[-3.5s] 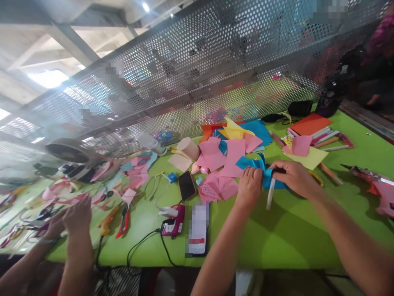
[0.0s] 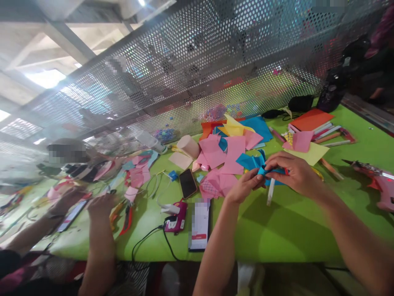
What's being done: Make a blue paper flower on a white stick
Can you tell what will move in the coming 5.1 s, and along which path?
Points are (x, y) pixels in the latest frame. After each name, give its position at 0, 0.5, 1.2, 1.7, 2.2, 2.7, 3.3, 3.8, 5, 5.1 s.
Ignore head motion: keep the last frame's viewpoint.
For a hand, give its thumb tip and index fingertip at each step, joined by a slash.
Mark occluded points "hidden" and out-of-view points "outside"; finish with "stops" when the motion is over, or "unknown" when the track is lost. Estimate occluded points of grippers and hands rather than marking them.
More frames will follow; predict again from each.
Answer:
left hand: (264, 175)/(265, 180) (264, 176)/(266, 180) (261, 180)/(271, 188) (262, 180)/(265, 184) (262, 180)/(267, 184) (264, 184)/(268, 185) (262, 178)/(264, 179) (264, 181)/(267, 179) (265, 180)/(263, 183) (265, 180)/(263, 184)
right hand: (266, 172)/(267, 172) (267, 173)/(266, 174) (267, 178)/(269, 178) (266, 180)/(269, 178) (267, 179)/(269, 178) (266, 181)/(269, 182) (268, 179)/(267, 173) (266, 177)/(269, 179) (272, 172)/(266, 174) (273, 172)/(268, 174)

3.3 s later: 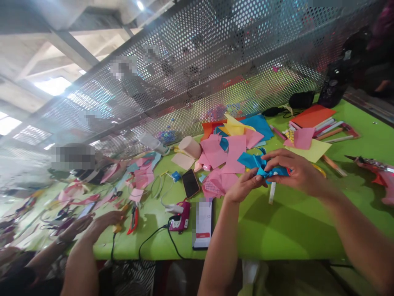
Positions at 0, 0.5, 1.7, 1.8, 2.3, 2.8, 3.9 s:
small folded blue paper piece: (267, 172) (268, 173) (270, 174) (270, 174) (268, 172) (261, 166) (267, 170)
right hand: (269, 177)/(267, 172) (267, 175)/(270, 177) (273, 170)/(267, 173) (274, 170)/(269, 173) (271, 170)/(273, 174) (275, 163)/(268, 159) (267, 173)/(272, 171)

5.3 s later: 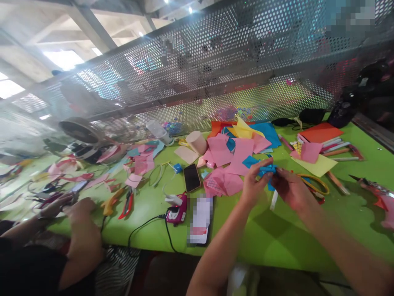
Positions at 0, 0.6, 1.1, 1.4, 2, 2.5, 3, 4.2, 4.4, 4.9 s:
small folded blue paper piece: (267, 169) (265, 168) (265, 167) (267, 168) (273, 176) (277, 176) (278, 176) (280, 177) (281, 176) (277, 171)
left hand: (274, 173)/(273, 164) (266, 169)/(268, 168) (267, 169)/(271, 169) (268, 168)/(270, 169) (278, 181)/(275, 185) (281, 182)/(277, 184) (281, 184)/(278, 188) (280, 183)/(277, 187) (283, 181)/(279, 185) (247, 160)/(248, 167)
right hand: (276, 169)/(277, 170) (271, 171)/(269, 171) (268, 172)/(265, 173) (276, 171)/(276, 162) (276, 177)/(277, 175) (277, 173)/(280, 173) (278, 176)/(275, 173) (279, 178)/(280, 175) (282, 177)/(282, 174) (276, 173)/(270, 169)

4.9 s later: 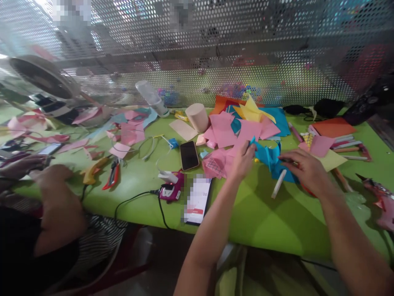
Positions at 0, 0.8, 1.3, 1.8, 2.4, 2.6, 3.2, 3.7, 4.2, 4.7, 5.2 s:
small folded blue paper piece: (286, 161) (284, 155) (282, 152) (283, 154) (290, 152) (287, 151) (284, 154) (279, 164) (281, 157) stops
pointed blue folded paper petals: (265, 154) (270, 153) (270, 155) (273, 157) (272, 154) (272, 151) (265, 152) (263, 150) (269, 151) stops
left hand: (256, 144)/(256, 152) (273, 157)/(274, 148) (283, 161)/(277, 158) (289, 163)/(277, 164) (290, 161)/(279, 156) (277, 150)/(276, 157) (270, 145)/(270, 150) (264, 143)/(265, 145) (281, 155)/(277, 149) (280, 153)/(275, 150) (281, 154)/(273, 151)
right hand: (285, 162)/(278, 158) (284, 155)/(283, 154) (283, 157)/(284, 154) (283, 158)/(284, 155) (288, 156)/(289, 154) (286, 153)/(285, 152) (281, 155)/(278, 146) (273, 160)/(270, 152) (283, 157)/(281, 153) (281, 159)/(278, 159) (286, 158)/(281, 160)

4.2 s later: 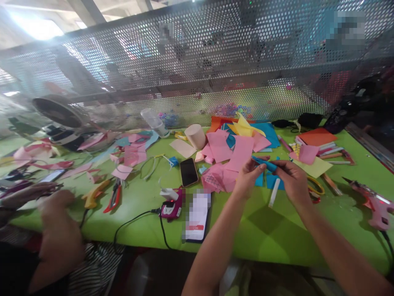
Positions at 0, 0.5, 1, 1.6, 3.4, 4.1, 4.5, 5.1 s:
small folded blue paper piece: (270, 167) (270, 168) (270, 167) (280, 166) (276, 167) (274, 166) (278, 168) (277, 165)
pointed blue folded paper petals: (259, 162) (259, 162) (259, 163) (266, 167) (270, 168) stops
left hand: (268, 165)/(266, 160) (268, 164)/(264, 161) (268, 164)/(263, 162) (272, 172)/(271, 171) (272, 176)/(273, 163) (270, 170)/(274, 165) stops
right hand: (273, 167)/(271, 164) (270, 169)/(269, 169) (275, 167)/(271, 169) (272, 174)/(262, 170) (275, 168)/(279, 165) (273, 169)/(274, 168) stops

